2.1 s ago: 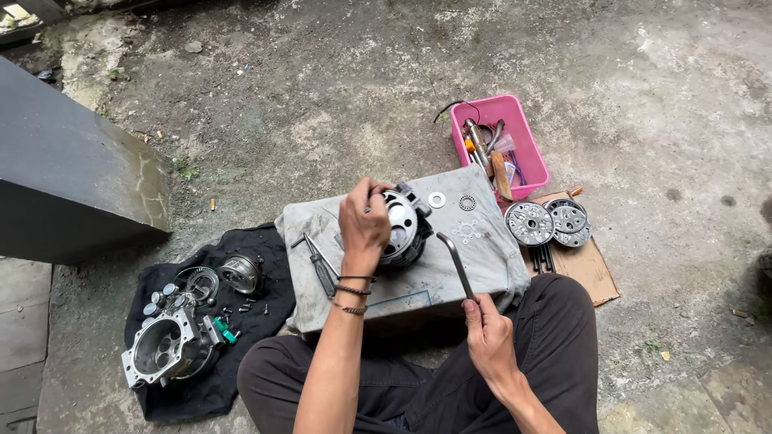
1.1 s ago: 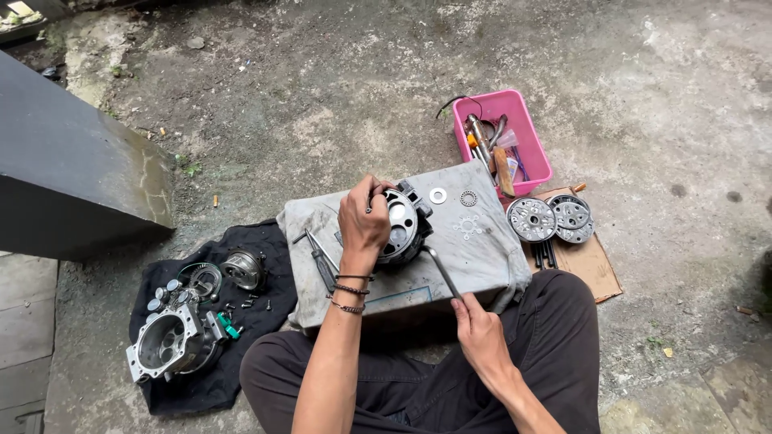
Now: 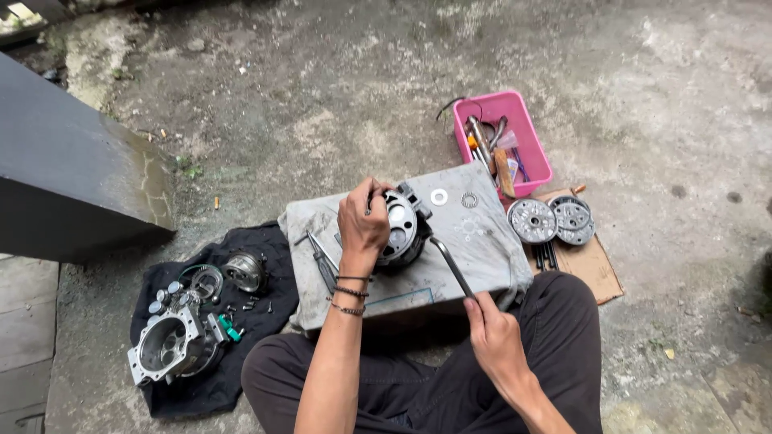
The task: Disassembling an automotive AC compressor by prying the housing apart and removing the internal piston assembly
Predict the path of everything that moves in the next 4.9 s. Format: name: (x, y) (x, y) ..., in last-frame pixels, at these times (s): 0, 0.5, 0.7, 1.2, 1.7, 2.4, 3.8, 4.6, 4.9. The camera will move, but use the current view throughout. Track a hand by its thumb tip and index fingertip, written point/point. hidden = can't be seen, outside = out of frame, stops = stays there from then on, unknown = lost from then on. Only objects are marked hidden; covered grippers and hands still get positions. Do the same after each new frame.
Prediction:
large L-shaped hex key: (455, 270) (449, 274) (470, 277) (458, 270) (470, 283) (443, 276) (469, 242) (466, 263) (454, 272)
left hand: (375, 199)/(391, 199) (374, 195)/(384, 207) (374, 196)/(388, 205) (375, 194)/(383, 208) (375, 194)/(382, 209) (375, 196)/(375, 211) (398, 205)/(425, 199) (411, 211)/(425, 202) (394, 209)/(413, 203)
right hand: (470, 304)/(468, 308) (465, 307)/(461, 308) (479, 313)/(473, 309) (473, 305)/(466, 304) (475, 314)/(473, 306) (462, 306)/(459, 305) (478, 272)/(470, 281) (477, 292)/(470, 299) (467, 300)/(461, 309)

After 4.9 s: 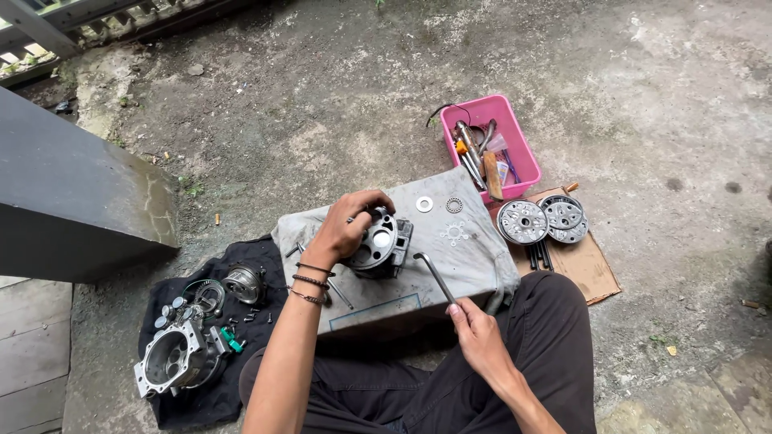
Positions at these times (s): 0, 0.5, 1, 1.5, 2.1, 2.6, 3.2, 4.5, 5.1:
large L-shaped hex key: (439, 281) (432, 275) (431, 276) (450, 271) (430, 277) (471, 267) (421, 306) (452, 298) (448, 290)
compressor cylinder block with shaft: (378, 244) (372, 246) (373, 246) (375, 246) (374, 245) (385, 240) (391, 232) (381, 236) (385, 241)
left hand: (369, 223)/(389, 216) (357, 223)/(381, 217) (356, 223)/(382, 217) (359, 222)/(383, 216) (360, 222)/(383, 216) (366, 210)/(382, 206) (386, 188)/(369, 199) (367, 205)/(344, 230) (394, 219)/(364, 184)
right hand: (452, 308)/(448, 317) (443, 304)/(438, 312) (441, 305)/(436, 312) (454, 305)/(448, 314) (442, 306)/(443, 314) (475, 304)/(469, 315) (439, 333)/(437, 342) (467, 332)/(465, 344) (463, 324)/(458, 332)

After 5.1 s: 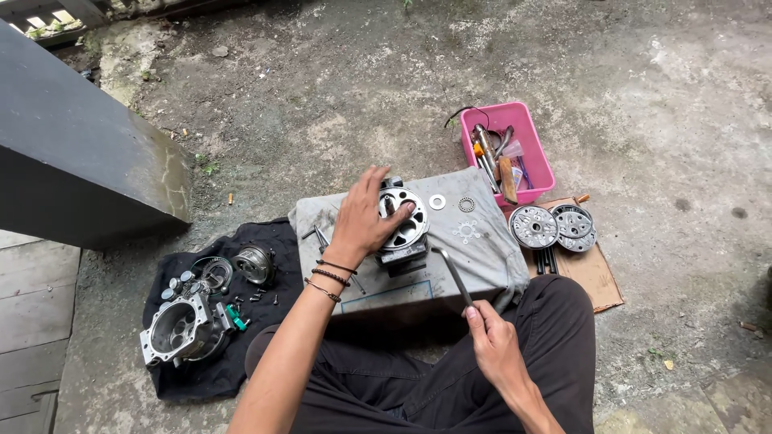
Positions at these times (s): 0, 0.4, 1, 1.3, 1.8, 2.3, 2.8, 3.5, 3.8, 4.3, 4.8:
large L-shaped hex key: (457, 278) (454, 269) (466, 269) (444, 276) (447, 274) (444, 275) (444, 275) (451, 272) (495, 262) (473, 265) (463, 267)
right hand: (469, 312)/(463, 320) (464, 299)/(460, 303) (470, 302)/(465, 305) (458, 306)/(455, 314) (458, 302)/(459, 317) (456, 305)/(454, 312) (455, 304)/(456, 317) (459, 300)/(463, 320) (494, 296)/(479, 309) (477, 295)/(467, 312) (468, 298)/(466, 311)

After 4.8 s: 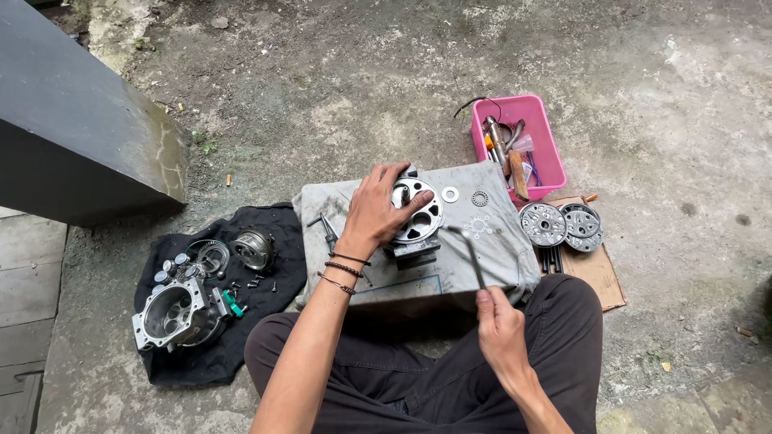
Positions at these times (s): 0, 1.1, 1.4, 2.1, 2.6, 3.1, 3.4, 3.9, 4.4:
large L-shaped hex key: (475, 263) (491, 260) (469, 266) (454, 269) (459, 264) (485, 264) (462, 262) (455, 268) (452, 272)
right hand: (480, 294)/(477, 307) (490, 295)/(479, 305) (475, 296)/(473, 316) (469, 301)/(466, 308) (470, 297)/(466, 308) (486, 299)/(478, 298) (472, 295)/(469, 309) (469, 299)/(464, 303) (465, 304)/(462, 304)

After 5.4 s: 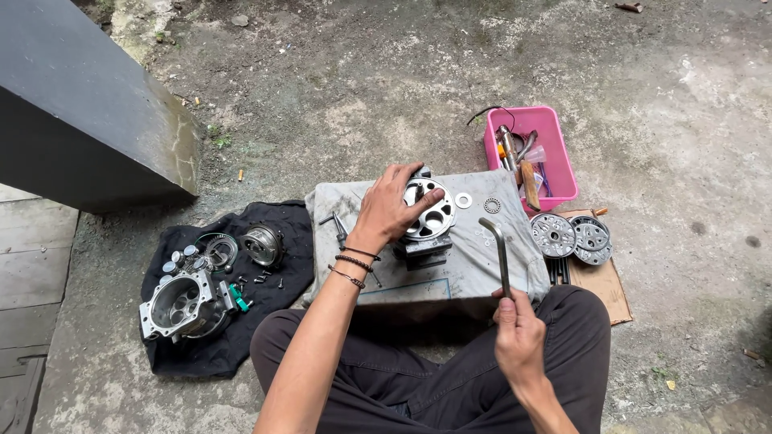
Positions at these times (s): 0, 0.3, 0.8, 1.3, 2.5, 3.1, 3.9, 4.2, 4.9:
large L-shaped hex key: (502, 259) (479, 265) (468, 272) (478, 264) (498, 263) (547, 257) (505, 255) (471, 269) (488, 257)
right hand: (503, 300)/(492, 293) (489, 302)/(485, 305) (483, 305)/(479, 305) (486, 300)/(486, 305) (504, 301)/(498, 305) (539, 300)/(520, 299) (512, 294)/(504, 295) (482, 302)/(485, 309) (500, 295)/(492, 296)

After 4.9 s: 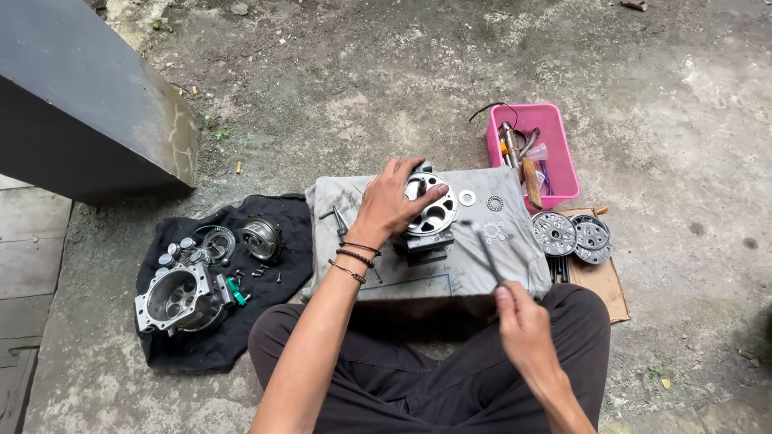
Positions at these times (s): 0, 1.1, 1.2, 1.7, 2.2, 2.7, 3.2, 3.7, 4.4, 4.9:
large L-shaped hex key: (490, 256) (477, 265) (476, 266) (474, 283) (463, 287) (451, 287) (453, 283) (455, 283) (467, 286) (479, 285)
left hand: (446, 192)/(422, 159) (441, 182)/(415, 159) (442, 183)/(415, 160) (440, 166)/(391, 174) (432, 163)/(374, 178) (438, 174)/(376, 159) (449, 193)/(388, 188) (443, 190)/(421, 169) (451, 191)/(423, 172) (450, 191)/(421, 175)
right hand: (501, 294)/(493, 294) (490, 299)/(484, 303) (489, 301)/(484, 305) (489, 320)/(481, 321) (480, 324)/(474, 325) (467, 320)/(463, 320) (468, 315)/(468, 319) (472, 314)/(471, 317) (481, 319)/(478, 324) (494, 321)/(487, 316)

